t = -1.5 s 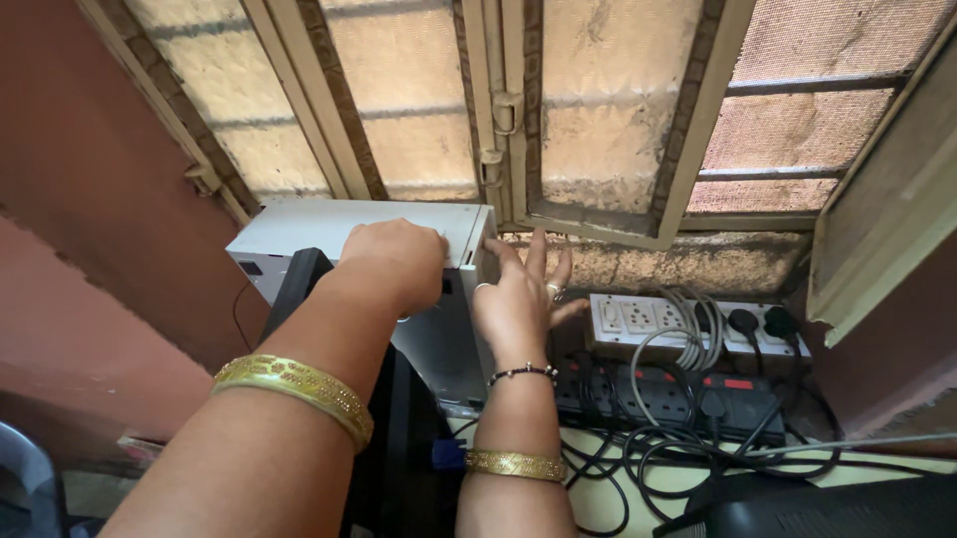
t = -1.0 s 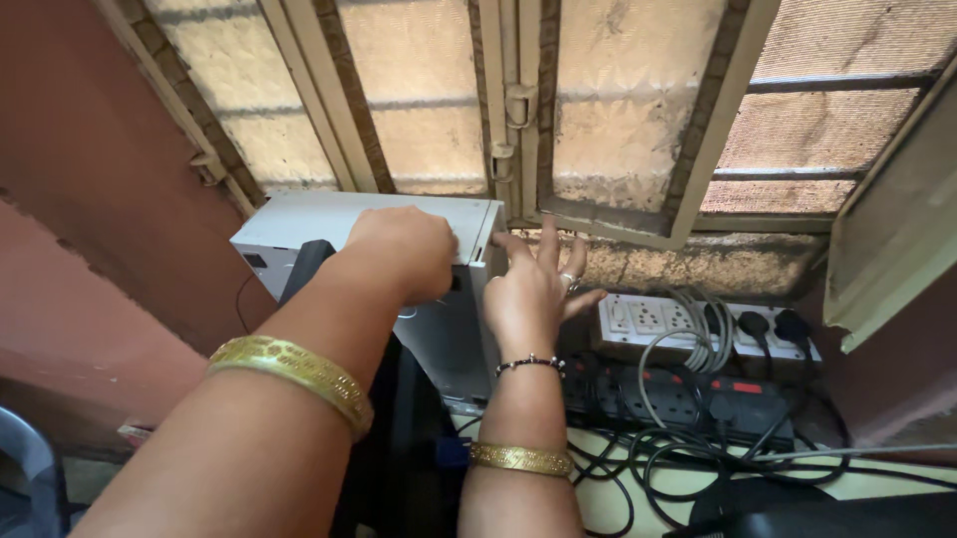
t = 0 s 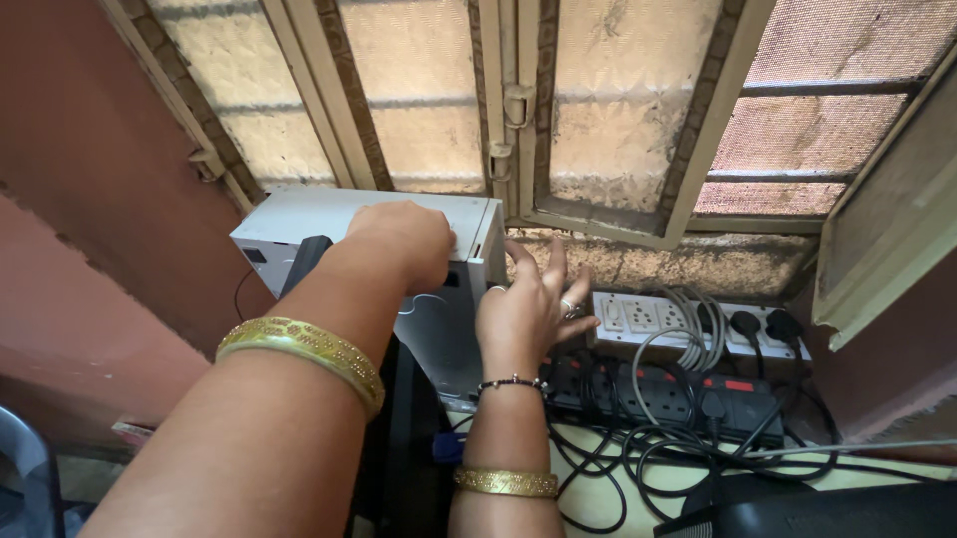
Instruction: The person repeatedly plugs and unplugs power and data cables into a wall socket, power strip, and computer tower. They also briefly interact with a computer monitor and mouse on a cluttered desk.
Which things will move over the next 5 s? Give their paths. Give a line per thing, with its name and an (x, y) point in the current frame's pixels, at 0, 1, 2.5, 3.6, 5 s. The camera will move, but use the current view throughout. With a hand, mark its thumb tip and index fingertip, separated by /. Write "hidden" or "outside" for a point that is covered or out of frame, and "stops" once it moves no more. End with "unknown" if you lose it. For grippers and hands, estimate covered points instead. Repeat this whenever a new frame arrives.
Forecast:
left hand: (428, 260)/(433, 254) (405, 272)/(430, 236) (454, 271)/(476, 238) (480, 223)/(470, 198) (537, 244)/(528, 235)
right hand: (507, 298)/(503, 248) (441, 377)/(477, 282) (693, 353)/(697, 261) (747, 410)/(724, 337) (818, 365)/(801, 304)

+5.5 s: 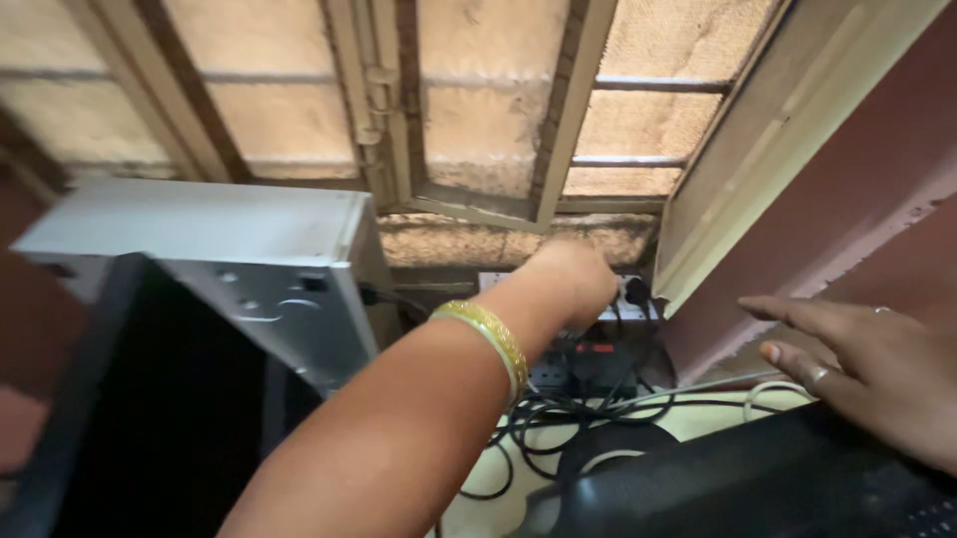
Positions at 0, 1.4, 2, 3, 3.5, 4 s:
left hand: (576, 313)/(581, 301) (611, 243)/(619, 229) outside outside unknown
right hand: (763, 347)/(751, 294) outside outside outside outside unknown

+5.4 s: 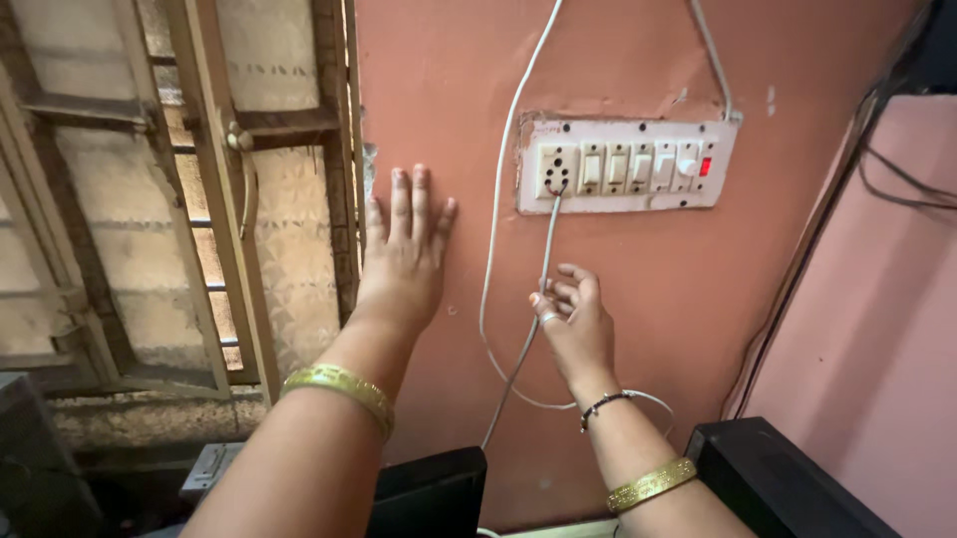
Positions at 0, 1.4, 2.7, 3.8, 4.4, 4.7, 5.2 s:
grey power cable: (535, 321) (576, 334) (551, 324) (543, 330) stops
right hand: (537, 302)/(562, 273) (580, 281)/(581, 251) (561, 249)/(570, 207) (559, 244)/(580, 222) (551, 252)/(581, 232) (553, 283)/(583, 264) (570, 314)/(592, 303)

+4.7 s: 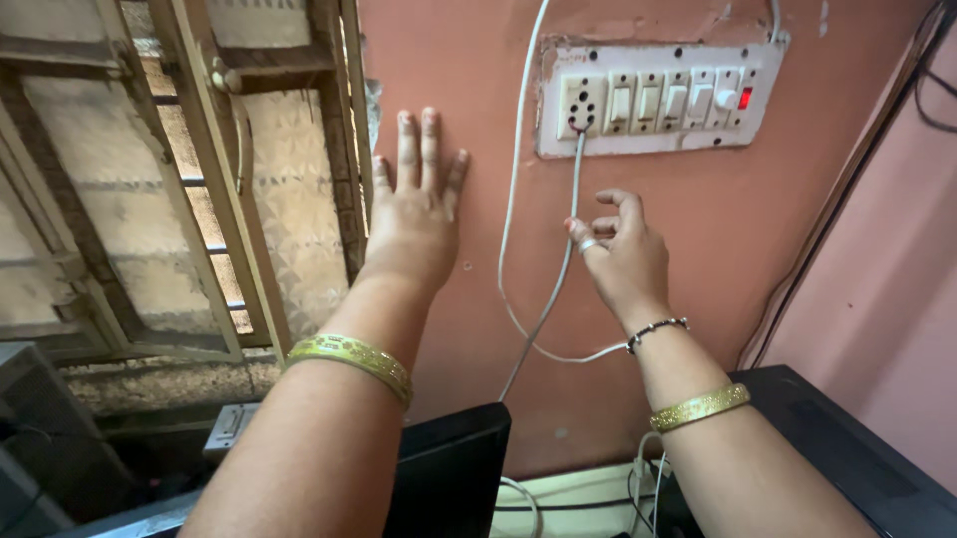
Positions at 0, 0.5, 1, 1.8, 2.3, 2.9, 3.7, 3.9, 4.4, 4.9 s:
left hand: (443, 212)/(463, 143) (439, 213)/(462, 142) (435, 210)/(463, 140) (434, 207)/(461, 136) (438, 214)/(461, 137) (437, 208)/(465, 136) (448, 213)/(466, 135) (452, 217)/(466, 136) (419, 227)/(429, 179) (100, 329)/(152, 246)
right hand: (571, 223)/(604, 201) (590, 257)/(612, 244) (593, 266)/(609, 257) (637, 183)/(656, 176) (644, 88)/(645, 59) (634, 105)/(654, 64) (637, 102)/(653, 64) (639, 103)/(653, 63) (624, 151)/(624, 66) (433, 318)/(404, 202)

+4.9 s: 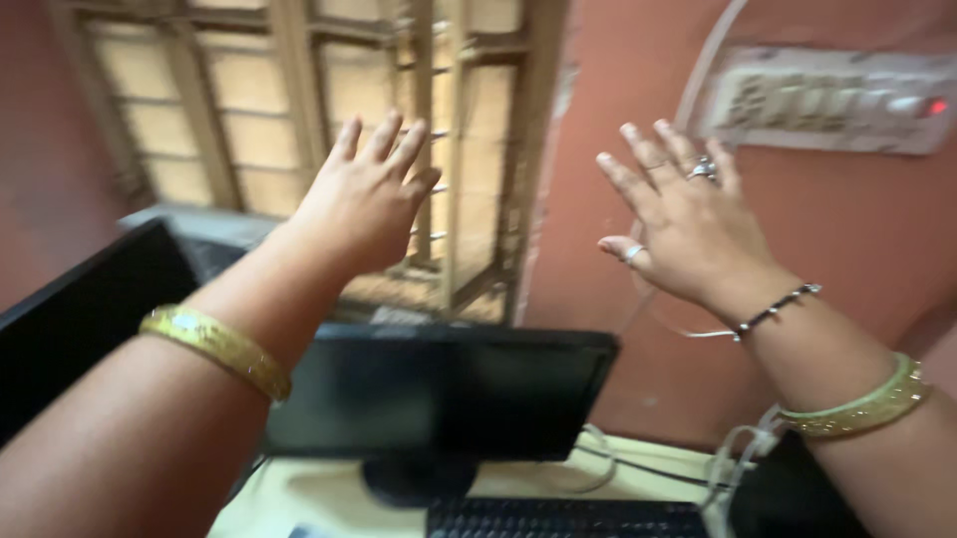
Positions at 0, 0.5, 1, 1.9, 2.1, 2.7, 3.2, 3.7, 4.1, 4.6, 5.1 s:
left hand: (399, 211)/(432, 166) (158, 267)/(214, 206) outside/(48, 239) (3, 301)/outside (21, 298)/(14, 227) (35, 316)/(38, 254) (19, 347)/(43, 285) outside outside outside (24, 325)/(31, 251)
right hand: (607, 248)/(607, 158) (393, 321)/(378, 222) (252, 357)/(279, 253) (308, 346)/(363, 273) (299, 310)/(356, 253) (167, 304)/(216, 260) outside/(72, 293) outside outside outside (162, 368)/(164, 293)

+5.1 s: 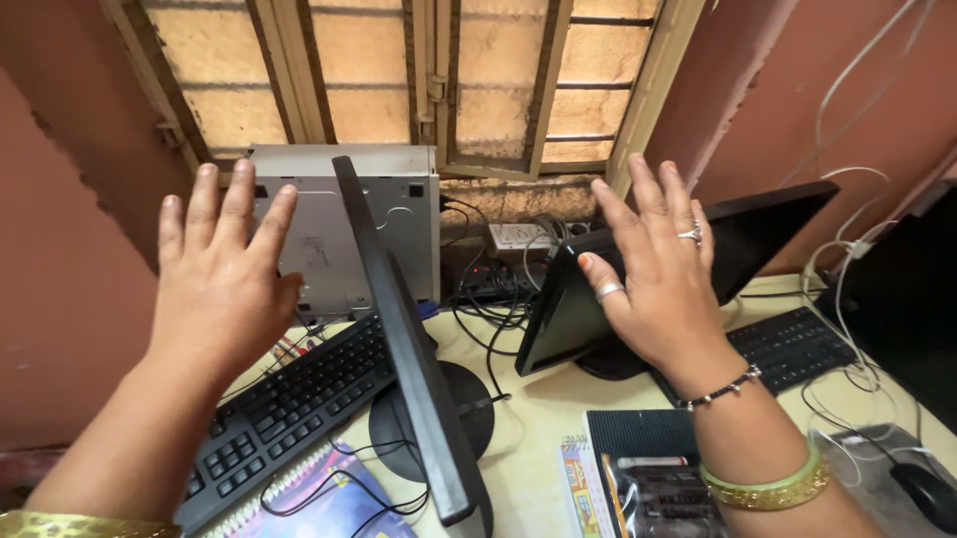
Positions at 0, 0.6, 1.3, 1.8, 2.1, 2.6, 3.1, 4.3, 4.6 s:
left hand: (295, 280)/(291, 189) (337, 213)/(366, 139) (381, 153)/(415, 129) (393, 174)/(380, 171) (393, 166)/(373, 169) (404, 173)/(388, 176) (412, 171)/(389, 167) (418, 163)/(391, 166) (422, 139)/(400, 139)
right hand: (585, 262)/(600, 184) (624, 206)/(645, 138) (588, 186)/(579, 148) (578, 201)/(567, 175) (575, 197)/(565, 171) (576, 203)/(566, 178) (578, 207)/(570, 182) (575, 204)/(567, 179) (571, 211)/(566, 188)

